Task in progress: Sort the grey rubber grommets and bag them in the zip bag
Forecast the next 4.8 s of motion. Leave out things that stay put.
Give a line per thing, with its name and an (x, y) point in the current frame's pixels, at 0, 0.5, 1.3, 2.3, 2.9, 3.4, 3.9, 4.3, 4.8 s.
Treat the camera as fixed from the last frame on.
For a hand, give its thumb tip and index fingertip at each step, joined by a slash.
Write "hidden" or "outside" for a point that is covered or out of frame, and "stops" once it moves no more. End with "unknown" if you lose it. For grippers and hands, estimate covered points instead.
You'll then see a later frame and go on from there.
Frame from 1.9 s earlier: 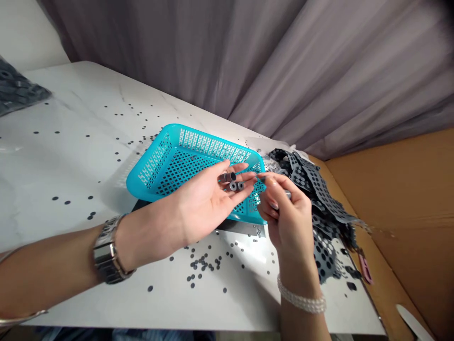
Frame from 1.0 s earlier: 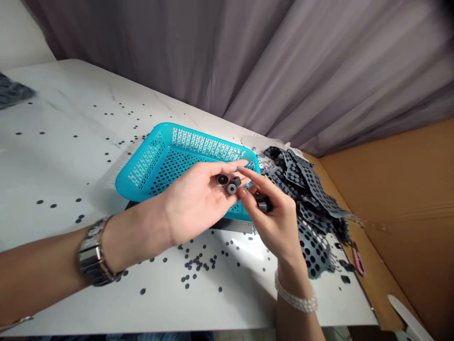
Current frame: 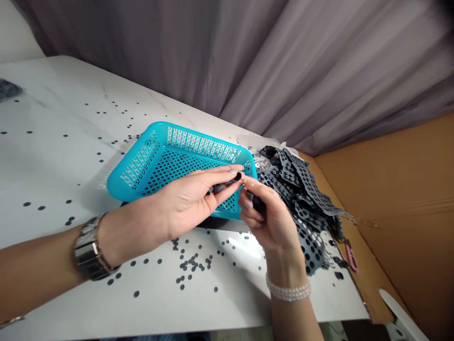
handful of grey rubber grommets: (238, 187) (237, 190) (234, 192) (258, 200) (261, 196) (231, 190) (249, 194) (329, 251) (322, 289)
left hand: (233, 171)/(242, 159) (228, 169)/(237, 158) (222, 181)/(234, 160) (219, 198)/(249, 157) (218, 202)/(259, 152) (225, 181)/(240, 136) (261, 174)/(279, 121) (288, 227)/(276, 222) (318, 259)/(315, 250)
right hand: (245, 182)/(239, 184) (249, 179)/(248, 186) (233, 180)/(226, 172) (254, 174)/(253, 188) (246, 177)/(246, 189) (233, 160)/(234, 175) (248, 167)/(252, 181) (327, 232)/(331, 240) (325, 263)/(322, 267)

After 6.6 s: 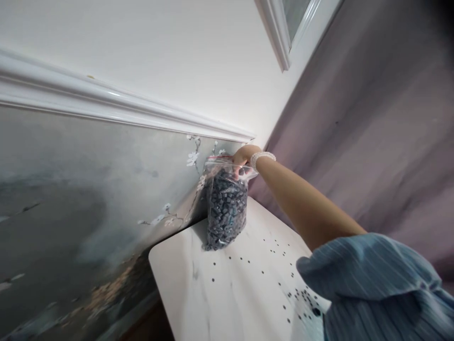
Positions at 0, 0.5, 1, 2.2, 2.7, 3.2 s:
turquoise plastic basket: outside outside outside hidden (393, 326) (393, 326)

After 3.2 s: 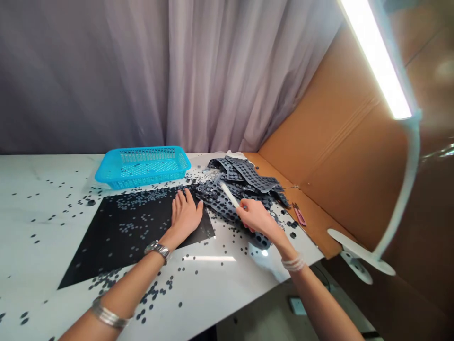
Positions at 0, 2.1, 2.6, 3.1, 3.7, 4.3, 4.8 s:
slim white hand tool: (231, 197) (215, 171) (208, 190) (204, 192) (215, 213) (213, 248) (211, 250)
grey rubber sheet of moulded grommets: hidden (141, 219) (145, 235) (123, 228) (106, 232) stops
left hand: (200, 201)/(187, 190) (96, 221)/(113, 219) (106, 229)/(106, 226) (72, 219)/(74, 218) (189, 256)/(194, 236) (183, 248)/(180, 227) (182, 247)/(180, 226)
right hand: (241, 211)/(242, 215) (181, 172)/(200, 172) (190, 191)/(202, 192) (187, 188)/(194, 195) (189, 213)/(190, 208) (195, 230)/(180, 221) (194, 234)/(176, 225)

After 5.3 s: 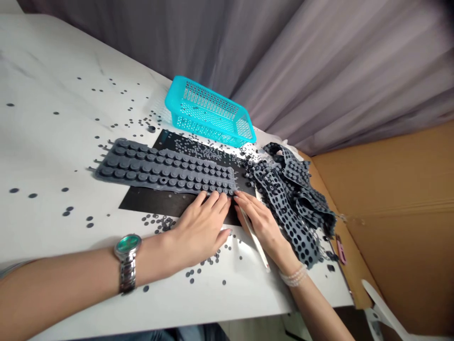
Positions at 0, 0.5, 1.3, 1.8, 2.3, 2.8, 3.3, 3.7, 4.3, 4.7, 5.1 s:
slim white hand tool: (255, 239) (259, 240) (265, 231) (270, 230) (258, 239) (276, 222) (259, 225) (271, 203) (256, 223) (259, 208) (263, 232)
right hand: (240, 210)/(233, 199) (239, 211)/(234, 205) (246, 202)/(242, 200) (247, 204)/(244, 202) (238, 207)/(234, 204) (254, 196)/(253, 194) (239, 198)/(235, 197) (255, 183)/(253, 183) (233, 197)/(230, 196) (247, 185)/(244, 183) (237, 205)/(234, 205)

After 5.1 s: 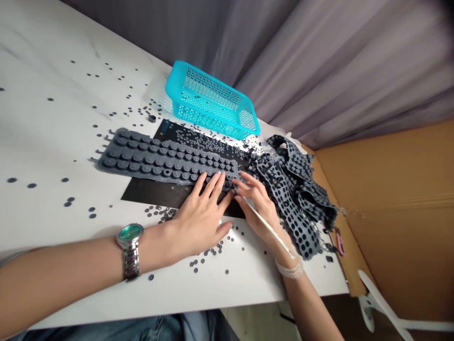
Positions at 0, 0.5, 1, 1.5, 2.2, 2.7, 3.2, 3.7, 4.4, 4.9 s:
slim white hand tool: (267, 224) (256, 228) (277, 211) (256, 212) (272, 206) (254, 224) (277, 212) (249, 208) (270, 198) (257, 217)
left hand: (234, 221)/(232, 191) (234, 221)/(230, 194) (234, 221)/(236, 190) (217, 218)/(218, 187) stops
right hand: (240, 198)/(238, 198) (236, 198)/(231, 194) (255, 185)/(253, 184) (231, 188)/(228, 188) (250, 179)/(247, 179) (229, 196)/(225, 196) (253, 184)/(251, 181) (223, 186)/(220, 186) (253, 172)/(249, 171) (228, 195)/(224, 196)

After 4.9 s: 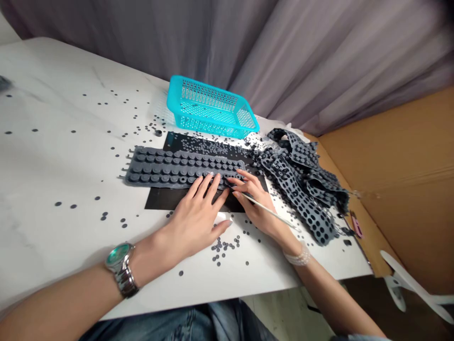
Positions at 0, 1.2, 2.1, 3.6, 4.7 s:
slim white hand tool: (267, 209) (288, 199) (284, 224) (270, 193) (261, 213)
left hand: (231, 218)/(229, 188) (231, 217)/(229, 188) (225, 198)/(226, 200) (224, 184)/(227, 189) (218, 205)/(220, 187)
right hand: (237, 193)/(233, 194) (259, 176)/(253, 176) (237, 208)/(236, 202) (237, 190)/(234, 185) (230, 192)/(227, 195)

